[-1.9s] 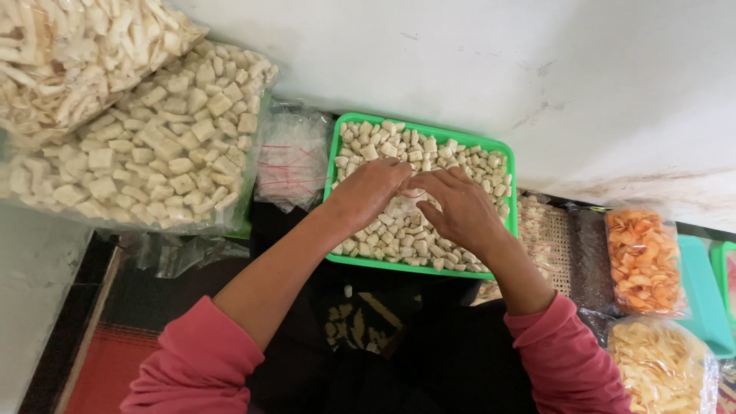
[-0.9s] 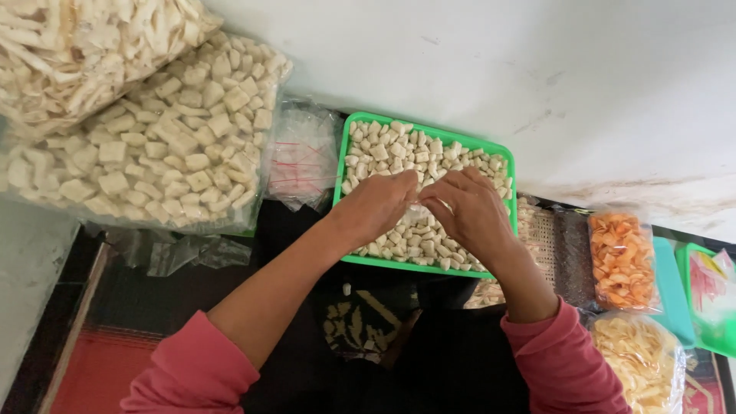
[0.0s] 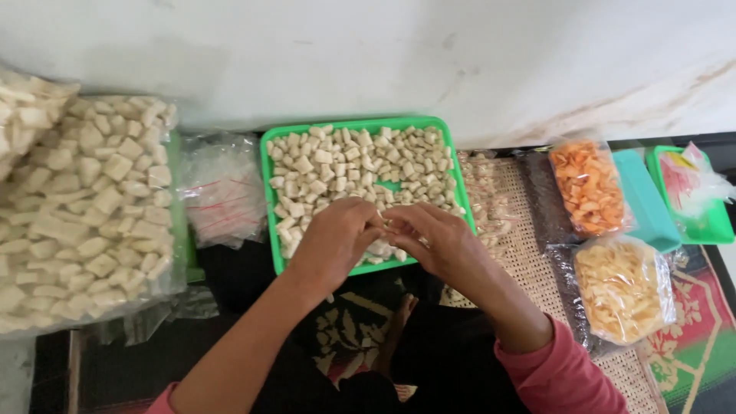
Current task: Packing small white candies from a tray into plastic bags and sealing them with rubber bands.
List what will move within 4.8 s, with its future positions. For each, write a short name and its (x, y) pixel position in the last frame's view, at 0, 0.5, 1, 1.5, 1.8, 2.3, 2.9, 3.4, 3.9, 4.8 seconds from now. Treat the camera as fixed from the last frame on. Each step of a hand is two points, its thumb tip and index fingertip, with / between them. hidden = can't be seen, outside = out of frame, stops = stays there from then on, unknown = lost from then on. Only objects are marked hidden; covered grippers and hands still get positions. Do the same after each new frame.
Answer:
small clear zip bag: (383, 232) (452, 246) (532, 253) (507, 246) (494, 243) (495, 210) hidden hidden hidden hidden
small clear zip bag: hidden hidden hidden hidden hidden hidden hidden (192, 199) (290, 215) (335, 220)
left hand: (383, 231)/(372, 235) (420, 288)/(413, 254) (392, 259)/(395, 235) (321, 254)/(321, 227) (327, 254)/(323, 226) (328, 273)/(332, 251) (387, 301)/(395, 275) (350, 298)/(354, 273) (290, 235)/(211, 154) (332, 239)/(312, 232)
right hand: (388, 240)/(384, 219) (481, 227)/(475, 230) (544, 251)/(545, 245) (519, 242)/(517, 242) (504, 237)/(504, 240) (531, 166)/(521, 172) (236, 220)/(217, 195) (226, 200)/(217, 197) (303, 206)/(293, 187) (373, 220)/(354, 211)

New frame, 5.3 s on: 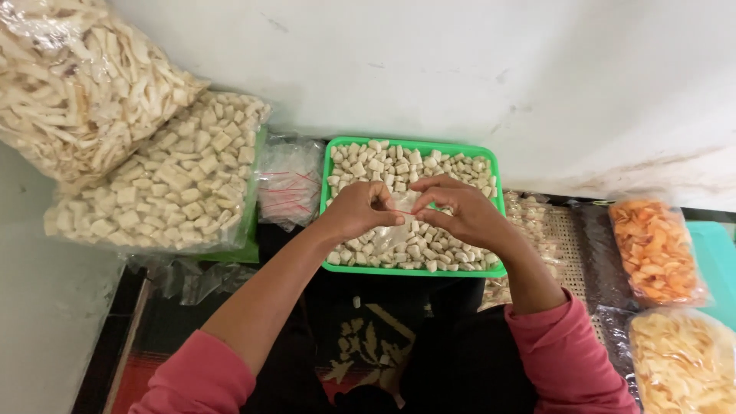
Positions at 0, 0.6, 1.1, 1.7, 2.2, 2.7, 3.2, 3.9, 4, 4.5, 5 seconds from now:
left hand: (398, 223)/(389, 214) (404, 221)/(408, 207) (390, 210)/(385, 210) (386, 210)/(382, 212) (377, 210)/(389, 209) (375, 214)/(389, 213) (374, 210)/(386, 209) (363, 204)/(376, 203) (364, 207)/(374, 205) (364, 209)/(377, 208) (374, 211)/(385, 210)
right hand: (418, 214)/(411, 209) (417, 223)/(417, 222) (446, 215)/(439, 191) (447, 239)/(441, 237) (427, 205)/(429, 189) (420, 212)/(406, 213) (445, 201)/(414, 199) (415, 254)/(411, 236) (416, 250)/(412, 231) (431, 203)/(433, 193) (413, 204)/(405, 206)

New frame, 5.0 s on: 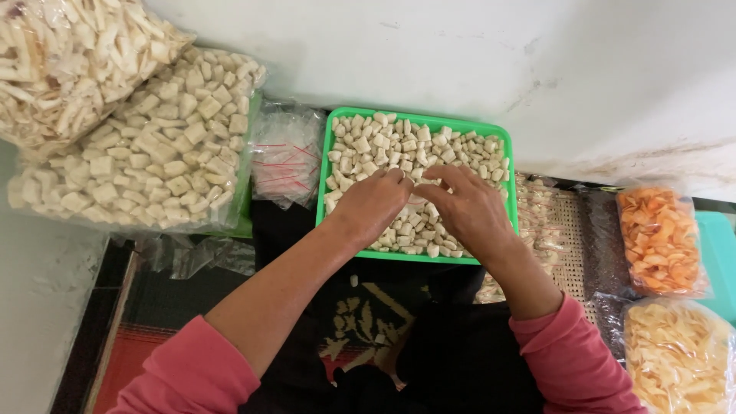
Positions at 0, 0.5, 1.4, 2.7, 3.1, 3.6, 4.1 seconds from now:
right hand: (429, 187)/(421, 188) (456, 181)/(440, 173) (457, 189)/(441, 176) (454, 216)/(447, 204) (446, 216)/(443, 206) (447, 188)/(444, 181) (426, 199)/(419, 189)

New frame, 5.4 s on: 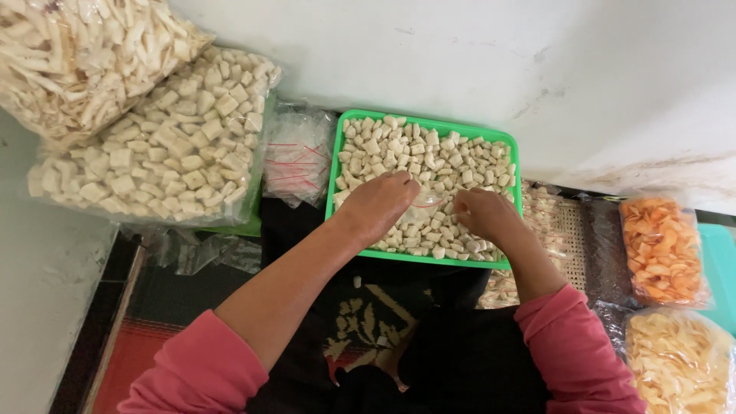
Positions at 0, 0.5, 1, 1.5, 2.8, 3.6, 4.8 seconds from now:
right hand: (461, 219)/(460, 213) (459, 223)/(456, 212) (457, 198)/(461, 188) (434, 193)/(429, 186) (449, 211)/(449, 205) (440, 190)/(432, 186) (449, 208)/(454, 196)

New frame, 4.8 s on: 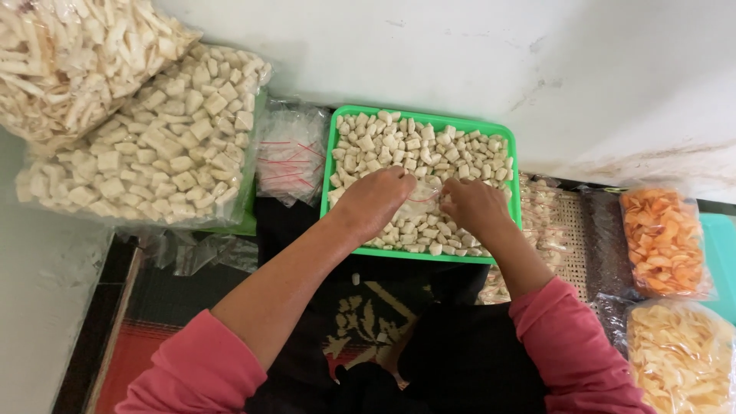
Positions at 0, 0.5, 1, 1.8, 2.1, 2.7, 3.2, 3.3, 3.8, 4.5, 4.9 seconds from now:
right hand: (444, 208)/(449, 196) (456, 179)/(460, 168) (429, 197)/(426, 194) (465, 183)/(458, 178) (457, 203)/(449, 194) (450, 191)/(454, 183) (433, 201)/(429, 191) (437, 198)/(432, 192) (458, 180)/(440, 179) (443, 220)/(441, 210) (453, 182)/(449, 169)

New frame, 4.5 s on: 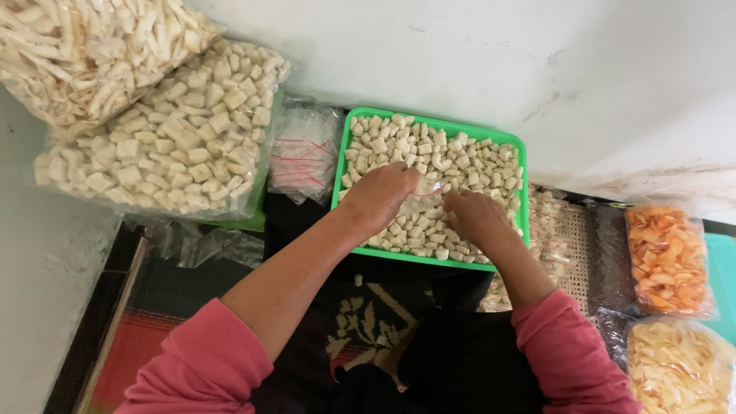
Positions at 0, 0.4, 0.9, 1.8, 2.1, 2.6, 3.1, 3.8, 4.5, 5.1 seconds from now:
right hand: (452, 222)/(450, 213) (464, 185)/(461, 172) (434, 196)/(432, 184) (482, 196)/(473, 194) (456, 206)/(453, 198) (456, 187)/(461, 177) (432, 199)/(432, 193) (475, 177)/(457, 174) (446, 201)/(451, 195) (443, 184)/(447, 171)

